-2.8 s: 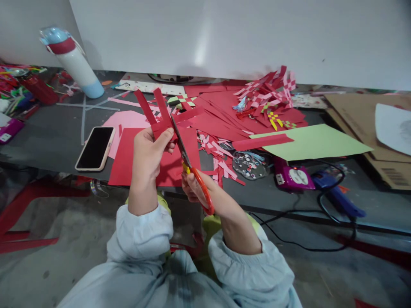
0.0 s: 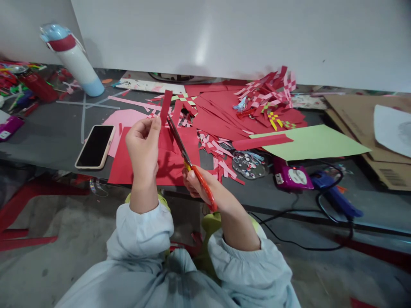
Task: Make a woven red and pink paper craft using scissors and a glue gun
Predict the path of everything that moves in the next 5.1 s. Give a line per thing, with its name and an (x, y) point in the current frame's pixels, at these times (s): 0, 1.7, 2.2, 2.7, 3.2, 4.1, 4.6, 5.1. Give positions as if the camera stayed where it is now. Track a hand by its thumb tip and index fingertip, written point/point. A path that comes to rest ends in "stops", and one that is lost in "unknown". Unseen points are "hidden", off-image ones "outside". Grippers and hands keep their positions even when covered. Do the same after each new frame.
scissors with red and yellow handles: (187, 160) (187, 156) (187, 156) (186, 157) (186, 156) (188, 156) (212, 149) (238, 144)
woven red paper strips: (167, 133) (173, 140) (174, 140) (173, 141) (174, 140) (176, 141) (176, 139) (177, 145)
left hand: (160, 115)/(161, 123) (174, 121)/(173, 130) (173, 122)/(173, 129) (176, 122)/(173, 130) (175, 122)/(173, 130) (178, 124)/(174, 132) (174, 121)/(170, 131) (178, 124)/(174, 129)
right hand: (185, 171)/(189, 182) (184, 166)/(183, 178) (185, 166)/(185, 179) (184, 168)/(183, 179) (184, 167)/(185, 181) (185, 163)/(186, 186) (221, 145)/(198, 164) (227, 143)/(219, 155)

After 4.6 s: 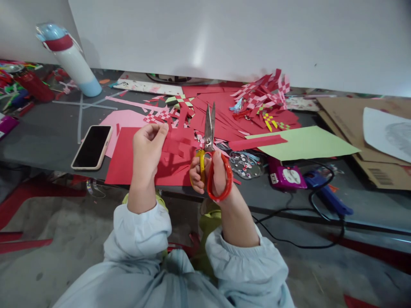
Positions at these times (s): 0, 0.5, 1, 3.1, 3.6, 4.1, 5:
scissors with red and yellow handles: (209, 150) (234, 145) (236, 143) hidden (195, 152) (197, 150) (198, 149)
woven red paper strips: (173, 139) (174, 146) (191, 162) (163, 124) (173, 127) (176, 129) (179, 130)
left hand: (171, 122)/(167, 131) (175, 125)/(171, 129) (196, 143)/(190, 145) (171, 119)/(168, 128) (183, 124)/(180, 135) (188, 127)/(183, 136) (192, 129)/(187, 137)
right hand: (217, 145)/(195, 165) (223, 144)/(215, 156) (207, 153)/(215, 153) unknown

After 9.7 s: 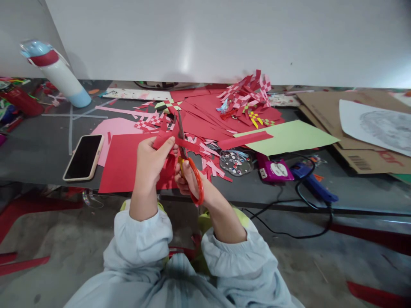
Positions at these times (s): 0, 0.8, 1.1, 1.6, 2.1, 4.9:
scissors with red and yellow handles: (183, 153) (183, 152) (190, 151) (212, 145) (215, 145) hidden
left hand: (176, 138)/(174, 144) (177, 138)/(174, 145) (177, 136)/(174, 143) (168, 134)/(170, 138) (159, 136)/(158, 146) (159, 128)/(155, 139)
right hand: (182, 161)/(179, 174) (182, 158)/(179, 179) (194, 149)/(181, 168) (216, 137)/(200, 157) (217, 139)/(201, 156) unknown

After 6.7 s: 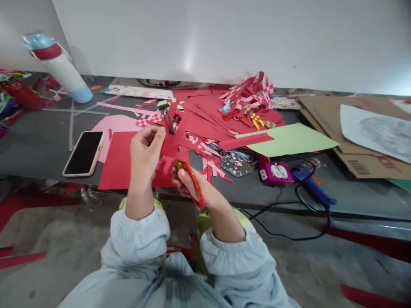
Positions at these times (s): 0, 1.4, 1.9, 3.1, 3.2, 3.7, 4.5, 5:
scissors with red and yellow handles: (177, 156) (177, 156) (177, 157) (177, 155) (177, 155) (177, 156) (220, 146) (229, 147)
woven red paper strips: (170, 144) (171, 144) (171, 144) (172, 143) (172, 143) (173, 144) (178, 146) (183, 156)
left hand: (165, 128)/(166, 134) (166, 131)/(166, 137) (166, 131)/(165, 139) (167, 131)/(166, 140) (167, 131)/(166, 140) (168, 131)/(167, 141) (174, 133)/(176, 135) (187, 141)/(188, 141)
right hand: (177, 169)/(178, 182) (178, 167)/(177, 179) (177, 167)/(178, 179) (178, 165)/(177, 181) (178, 166)/(177, 181) (177, 167)/(174, 182) (212, 144)/(205, 156) (200, 153)/(211, 165)

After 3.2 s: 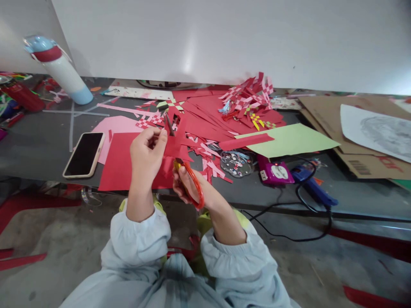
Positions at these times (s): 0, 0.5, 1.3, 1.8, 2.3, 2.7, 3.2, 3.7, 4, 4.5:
scissors with red and yellow handles: (177, 156) (177, 157) (220, 147) (229, 147) (231, 148) (231, 148) (233, 148) (236, 148) (233, 145) (195, 151)
woven red paper strips: (172, 145) (173, 146) (178, 147) (182, 157) (182, 157) (182, 157) (182, 154) (184, 151) (176, 139) (152, 132)
left hand: (167, 132)/(165, 141) (168, 132)/(167, 142) (174, 134)/(175, 136) (187, 142)/(188, 142) (185, 138)/(185, 139) (184, 137)/(184, 139) (180, 130)/(182, 142) (197, 158)/(187, 160) (186, 142)/(177, 147) (163, 129)/(156, 138)
right hand: (177, 167)/(177, 182) (177, 168)/(174, 183) (212, 145)/(205, 157) (200, 154)/(211, 166) (202, 155)/(214, 167) (202, 155)/(212, 168) (204, 154)/(214, 165) (206, 152)/(217, 162) (206, 151)/(211, 160) (190, 161)/(187, 173)

